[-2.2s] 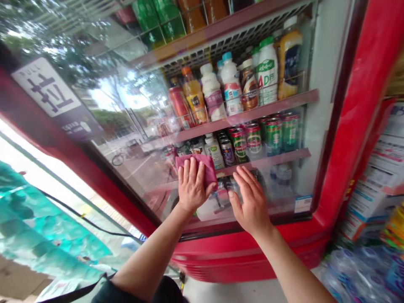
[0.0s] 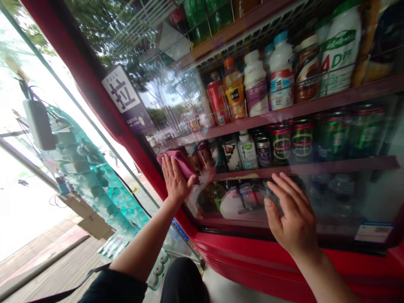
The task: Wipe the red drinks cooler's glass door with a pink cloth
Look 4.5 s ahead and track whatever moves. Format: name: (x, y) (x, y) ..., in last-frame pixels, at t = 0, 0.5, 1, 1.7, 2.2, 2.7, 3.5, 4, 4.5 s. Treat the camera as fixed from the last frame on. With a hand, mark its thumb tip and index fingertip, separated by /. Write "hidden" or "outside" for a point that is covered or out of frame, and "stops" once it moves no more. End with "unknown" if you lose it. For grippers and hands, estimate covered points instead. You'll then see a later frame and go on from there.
pink cloth: (177, 167) (221, 141) (221, 145) (332, 131) (271, 128) (380, 117) outside (389, 117) (343, 105)
left hand: (198, 175)/(173, 157) (247, 158)/(224, 131) (237, 161)/(221, 134) (339, 158)/(364, 124) (292, 152)/(283, 113) (374, 154)/outside outside (389, 152)/outside (355, 140)/(381, 90)
right hand: (268, 199)/(268, 184) (277, 200)/(281, 183) (317, 199)/(330, 179) (328, 191)/(342, 171) (353, 192)/(366, 174) (343, 189)/(349, 173) (396, 189)/(397, 173) outside outside

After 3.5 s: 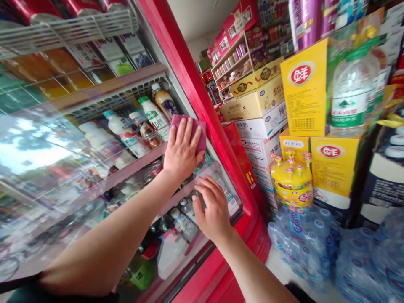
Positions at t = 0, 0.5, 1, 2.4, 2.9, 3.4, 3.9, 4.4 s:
pink cloth: (189, 136) (185, 156) (155, 159) (155, 193) (153, 202) (71, 215) (104, 213) outside
left hand: (203, 152)/(199, 126) (197, 171)/(194, 147) (177, 174)/(167, 148) (166, 206)/(162, 184) (151, 243)/(148, 218) outside/(28, 290) outside outside
right hand: (196, 196)/(194, 186) (204, 193)/(202, 185) (204, 192)/(202, 185) (175, 210)/(171, 198) (163, 214)/(158, 197) (87, 230)/(60, 216) (111, 225)/(91, 211) outside

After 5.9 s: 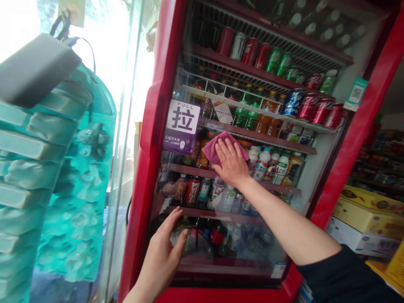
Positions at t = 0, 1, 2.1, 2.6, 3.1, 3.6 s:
pink cloth: (225, 149) (187, 131) (193, 116) (188, 151) (186, 106) (236, 137)
left hand: (183, 229)/(182, 211) (183, 235)/(183, 217) (172, 243)/(174, 227) (170, 252)/(171, 236) (173, 252)/(174, 232) (181, 237)/(182, 220)
right hand: (214, 165)/(215, 145) (183, 145)/(177, 124) (180, 127)/(179, 103) (181, 167)/(174, 145) (170, 118)/(170, 95) (221, 146)/(227, 127)

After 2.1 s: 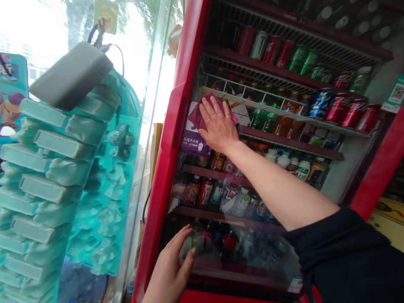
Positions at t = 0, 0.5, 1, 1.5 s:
pink cloth: (212, 117) (206, 152) (206, 107) (255, 140)
left hand: (191, 246)/(192, 230) (189, 255)/(190, 238) (191, 254)/(192, 234) (199, 241)/(200, 223)
right hand: (199, 129)/(199, 104) (198, 168)/(192, 146) (189, 120)/(191, 96) (239, 149)/(247, 129)

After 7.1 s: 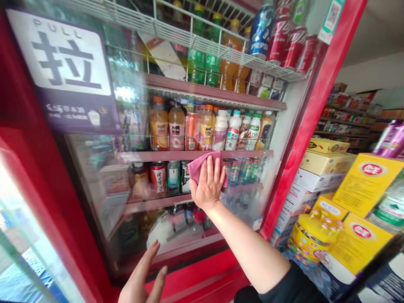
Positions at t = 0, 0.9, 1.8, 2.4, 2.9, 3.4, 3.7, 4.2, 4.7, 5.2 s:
pink cloth: (207, 171) (108, 187) (216, 172) (264, 167) (266, 179) (217, 185) (193, 189) (127, 190) (135, 210) (177, 204)
left hand: (160, 269)/(157, 244) (112, 283)/(96, 257) (189, 226)/(175, 200) (218, 226)/(210, 201) (208, 228)/(201, 204) (177, 237)/(168, 213) (157, 243)/(145, 219) (127, 261)/(111, 237) (134, 263)/(119, 237) (161, 252)/(152, 226)
right hand: (191, 179)/(203, 160) (87, 210)/(72, 188) (202, 186)/(204, 167) (250, 175)/(262, 160) (252, 178)/(272, 172) (200, 194)/(219, 177) (174, 199)/(192, 179) (108, 211)/(107, 188) (126, 228)/(108, 215) (169, 220)/(158, 207)

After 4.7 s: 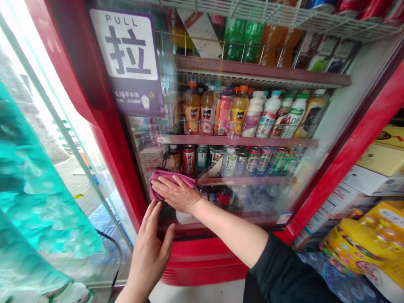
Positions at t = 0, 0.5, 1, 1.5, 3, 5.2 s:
pink cloth: (170, 184) (204, 185) (243, 186) (274, 178) (236, 181) (226, 282)
left hand: (172, 224)/(161, 202) (193, 221)/(185, 199) (217, 221)/(211, 200) (224, 222)/(219, 200) (200, 224)/(195, 205) (218, 266)/(220, 266)
right hand: (164, 197)/(152, 185) (197, 197)/(189, 185) (231, 194)/(230, 182) (259, 188)/(263, 175) (220, 190)/(238, 177) (238, 267)/(221, 265)

